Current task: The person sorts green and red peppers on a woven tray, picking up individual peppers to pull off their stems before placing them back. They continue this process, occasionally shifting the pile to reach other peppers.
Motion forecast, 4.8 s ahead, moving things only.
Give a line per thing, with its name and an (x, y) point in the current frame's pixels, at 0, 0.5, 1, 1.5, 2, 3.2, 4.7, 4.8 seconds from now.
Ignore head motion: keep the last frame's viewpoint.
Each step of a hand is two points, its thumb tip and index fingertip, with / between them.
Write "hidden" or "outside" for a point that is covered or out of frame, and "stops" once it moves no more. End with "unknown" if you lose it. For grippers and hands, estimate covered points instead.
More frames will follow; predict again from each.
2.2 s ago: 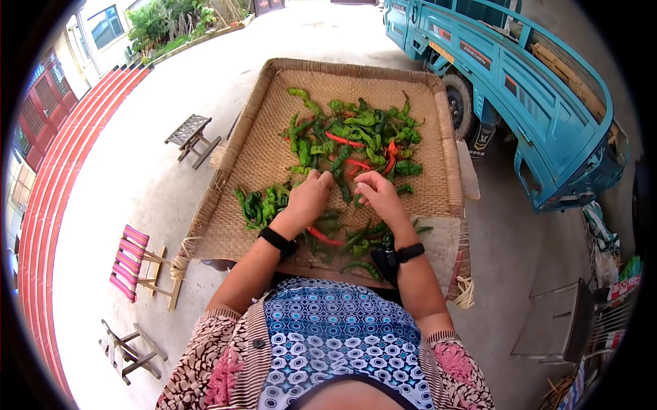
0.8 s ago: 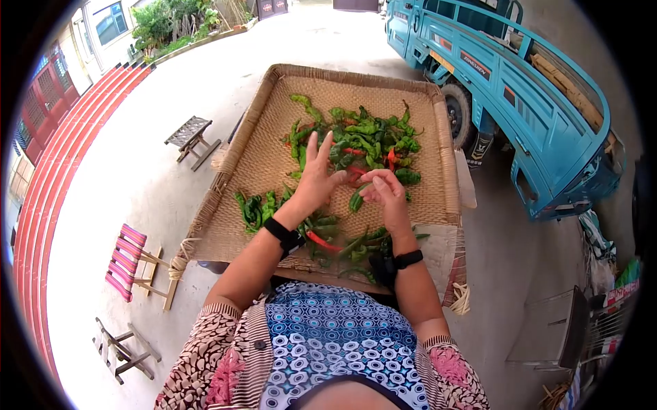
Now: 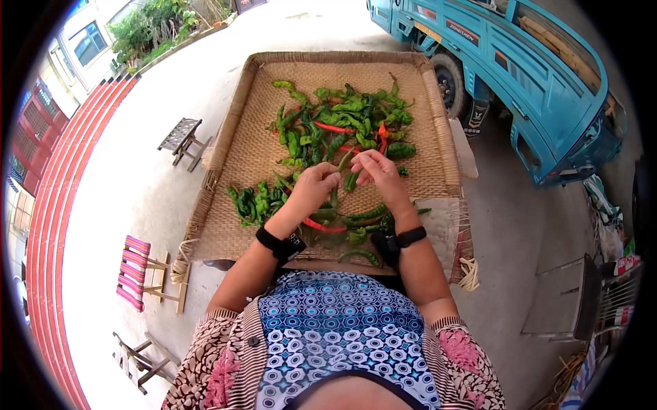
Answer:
slender green pepper: (344, 164) (327, 148) hidden hidden hidden hidden hidden hidden
long green pepper: (366, 214) (366, 214) (385, 207) (379, 182) (365, 170) hidden hidden hidden
short dark green pepper: hidden hidden hidden hidden (357, 197) (334, 166) hidden hidden
left hand: (339, 175)/(338, 179) (319, 141)/(315, 143) (387, 216)/(378, 195) (398, 222)/(384, 203) (354, 174)/(342, 158) (318, 152)/(320, 145) (362, 224)/(350, 216) (361, 224)/(348, 215)
right hand: (364, 155)/(356, 162) (363, 159)/(355, 168) (407, 143)/(391, 147) (398, 145)/(384, 150) (404, 143)/(392, 145) (355, 162)/(357, 177) (397, 147)/(401, 138) (395, 147)/(397, 139)

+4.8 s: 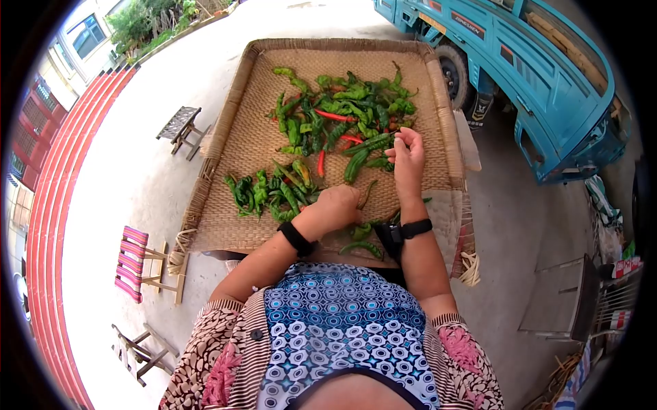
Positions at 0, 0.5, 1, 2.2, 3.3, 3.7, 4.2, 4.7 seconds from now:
thin green pepper: hidden (343, 163) (370, 121) hidden hidden hidden hidden hidden
left hand: (361, 214)/(349, 205) (335, 148)/(337, 151) (359, 206)/(353, 193) (372, 228)/(372, 209) (376, 228)/(399, 219) (368, 214)/(372, 201) (356, 191)/(357, 185) (354, 198)/(353, 191)
right hand: (398, 137)/(401, 129) (349, 161)/(345, 162) (377, 136)/(381, 126) (398, 133)/(399, 126) (400, 135)/(396, 128) (404, 134)/(399, 128) (381, 141)/(372, 138) (388, 138)/(380, 135)

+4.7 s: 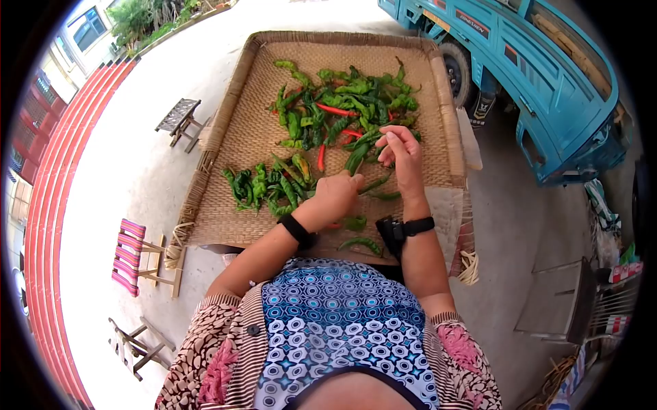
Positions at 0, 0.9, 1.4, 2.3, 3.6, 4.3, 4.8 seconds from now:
curved green pepper: (361, 242) (361, 242) (361, 242) (361, 242) (372, 238) (346, 145) (397, 113)
slim green pepper: (374, 184) (356, 143) (361, 120) hidden hidden hidden hidden
left hand: (354, 193)/(353, 186) (341, 157)/(339, 147) (356, 192)/(353, 181) (360, 220)/(359, 204) (361, 235)/(362, 224) (325, 144)/(321, 142) (325, 187)/(322, 177)
right hand: (390, 133)/(382, 130) (381, 134)/(372, 138) (389, 129)/(378, 121) (393, 128)/(407, 114) (412, 128)/(404, 121) (367, 141)/(360, 141) (406, 130)/(413, 122)

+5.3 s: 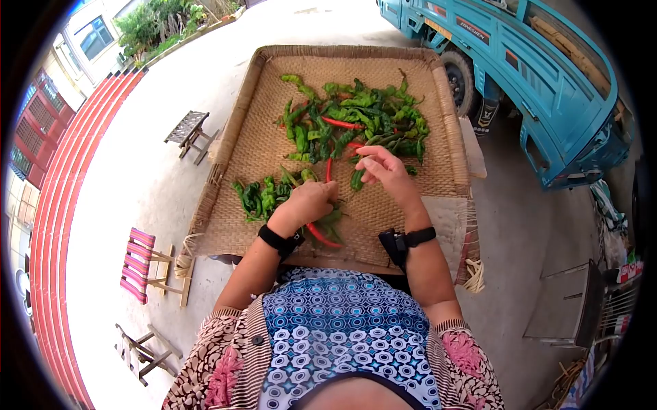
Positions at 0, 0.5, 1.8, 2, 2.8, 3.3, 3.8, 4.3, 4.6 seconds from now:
small red pepper: (328, 169) (328, 169) (328, 169) (328, 169) (328, 169) (328, 169) (328, 169) (328, 169) (358, 152)
brownish green pepper: hidden hidden hidden hidden (342, 179) (346, 141) (363, 139) stops
thin olive green pepper: hidden (338, 198) (365, 147) (365, 147) hidden hidden hidden hidden hidden
left hand: (327, 207)/(329, 197) (327, 198)/(327, 191) (339, 223)/(337, 209) (337, 217)/(338, 208) (327, 157)/(317, 155) (315, 160)/(309, 156) (319, 188)/(325, 182) (314, 193)/(316, 182) (315, 195)/(321, 187)
right hand: (367, 160)/(360, 152) (348, 198)/(346, 190) (375, 153)/(367, 148) (375, 152)/(367, 149) (360, 162)/(351, 161) (361, 162)/(349, 169) (340, 195)/(334, 185) (337, 193)/(333, 192) (386, 149)/(380, 134)

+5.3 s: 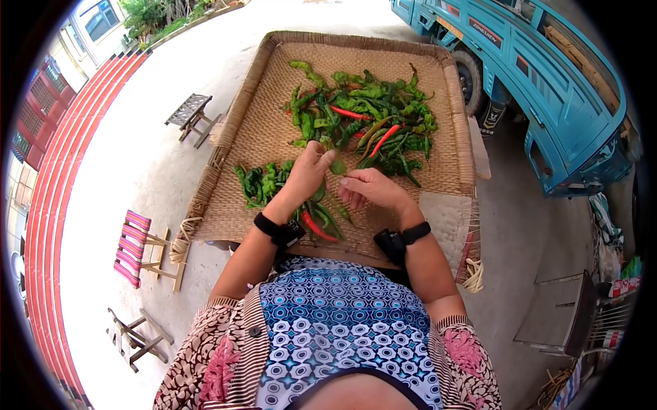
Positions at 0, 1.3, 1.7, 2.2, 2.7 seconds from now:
tiny light green pepper: (344, 212) (349, 164) hidden hidden hidden
left hand: (335, 152)/(326, 154) (337, 166)/(333, 162) (315, 149)/(322, 148) (323, 152)/(325, 150) (290, 170)/(287, 160)
right hand: (343, 180)/(342, 194) (360, 156)/(357, 173) (375, 146)/(362, 152) (345, 182)/(343, 194) (373, 149)/(361, 146)

